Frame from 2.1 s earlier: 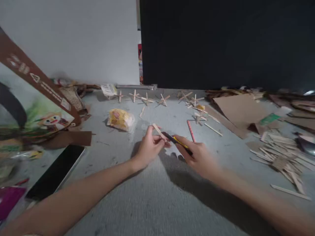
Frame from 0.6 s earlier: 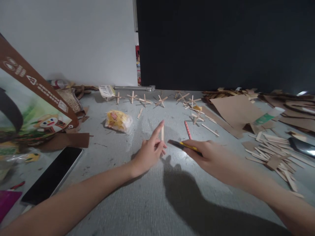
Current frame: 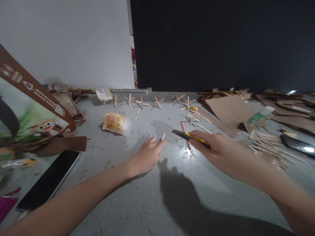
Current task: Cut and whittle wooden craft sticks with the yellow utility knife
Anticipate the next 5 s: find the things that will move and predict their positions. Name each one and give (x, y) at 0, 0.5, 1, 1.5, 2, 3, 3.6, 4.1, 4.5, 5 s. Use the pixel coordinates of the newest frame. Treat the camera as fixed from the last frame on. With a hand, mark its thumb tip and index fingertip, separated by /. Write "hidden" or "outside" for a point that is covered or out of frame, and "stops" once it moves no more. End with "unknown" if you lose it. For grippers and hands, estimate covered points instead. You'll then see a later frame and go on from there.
yellow utility knife: (192, 137) (190, 138) (183, 148) (182, 149) (182, 149) (174, 149) (171, 147) (182, 143) (192, 140) (185, 147)
wooden craft stick: (163, 138) (160, 142) (165, 149) (164, 150) (165, 150) (165, 151) (164, 152) (155, 168) (157, 164) (165, 146)
left hand: (157, 150)/(168, 143) (159, 145)/(162, 138) (165, 156)/(172, 147) (166, 157)/(171, 147) (167, 157)/(171, 147) (168, 158)/(170, 149) (169, 161)/(170, 147) (154, 130)/(156, 126) (162, 171)/(155, 158) (171, 159)/(169, 141)
right hand: (189, 140)/(191, 148) (187, 140)/(185, 144) (183, 149)/(175, 151) (181, 150)/(174, 152) (182, 150)/(175, 152) (180, 149)/(182, 154) (173, 149)/(181, 157) unknown

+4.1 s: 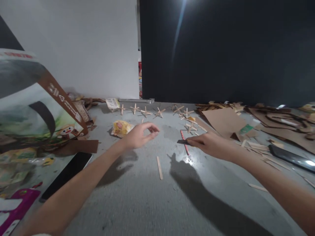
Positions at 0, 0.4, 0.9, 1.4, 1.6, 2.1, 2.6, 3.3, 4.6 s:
yellow utility knife: (182, 148) (190, 146) (184, 152) (178, 147) (177, 147) (177, 148) (176, 148) (175, 149) (172, 148)
wooden craft stick: (159, 168) (160, 165) (167, 151) (167, 152) stops
left hand: (159, 136)/(160, 133) (164, 173)/(158, 161) (172, 162)/(171, 146) (171, 162)/(172, 149) (171, 162)/(172, 147) (172, 162)/(172, 147) (171, 162)/(173, 147) stops

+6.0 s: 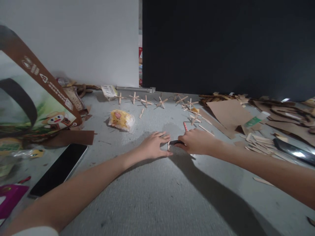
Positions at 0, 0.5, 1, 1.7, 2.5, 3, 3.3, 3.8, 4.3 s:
yellow utility knife: (177, 142) (172, 142) (175, 141) (182, 142) (183, 136) (192, 134) stops
red patterned pencil: (186, 127) (186, 127) (186, 127) (186, 127) (181, 126) (179, 124) stops
right hand: (176, 144)/(184, 144) (180, 143)/(181, 146) (174, 144)/(183, 145) (171, 146)/(188, 147) (179, 138)/(182, 140) (173, 145)/(168, 145) stops

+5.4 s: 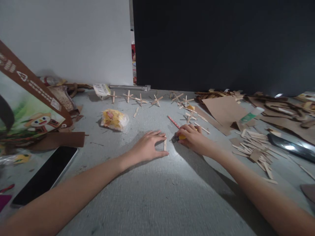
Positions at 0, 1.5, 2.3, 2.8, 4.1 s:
yellow utility knife: (182, 136) (170, 140) (177, 141) (177, 140) (181, 128)
right hand: (179, 138)/(177, 137) (176, 139)/(175, 144) (166, 143)/(175, 146) (165, 144)/(177, 144) (166, 144)/(164, 147)

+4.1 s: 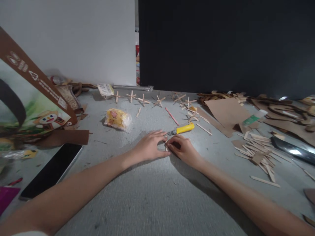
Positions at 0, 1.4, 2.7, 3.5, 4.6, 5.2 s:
wooden craft stick: (166, 146) (166, 144) (168, 144) (166, 143) (173, 142) (172, 144)
left hand: (170, 155)/(169, 143) (169, 154)/(169, 143) (167, 148)/(164, 153) (165, 141)/(164, 145) stops
right hand: (168, 144)/(166, 147) (174, 139)/(171, 141) (168, 144)/(169, 146) (175, 138)/(171, 141) (170, 142)/(173, 144) (170, 144)/(174, 146)

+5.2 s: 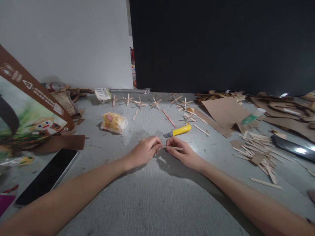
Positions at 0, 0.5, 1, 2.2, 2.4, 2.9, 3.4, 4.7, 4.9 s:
wooden craft stick: (167, 147) (165, 142) (159, 141) (162, 145) stops
left hand: (161, 144)/(160, 149) (160, 138)/(161, 140) (164, 138)/(160, 149) (164, 140)/(160, 150) (166, 144)/(160, 152) stops
right hand: (165, 147)/(170, 149) (170, 146)/(174, 151) (166, 153)/(164, 150) stops

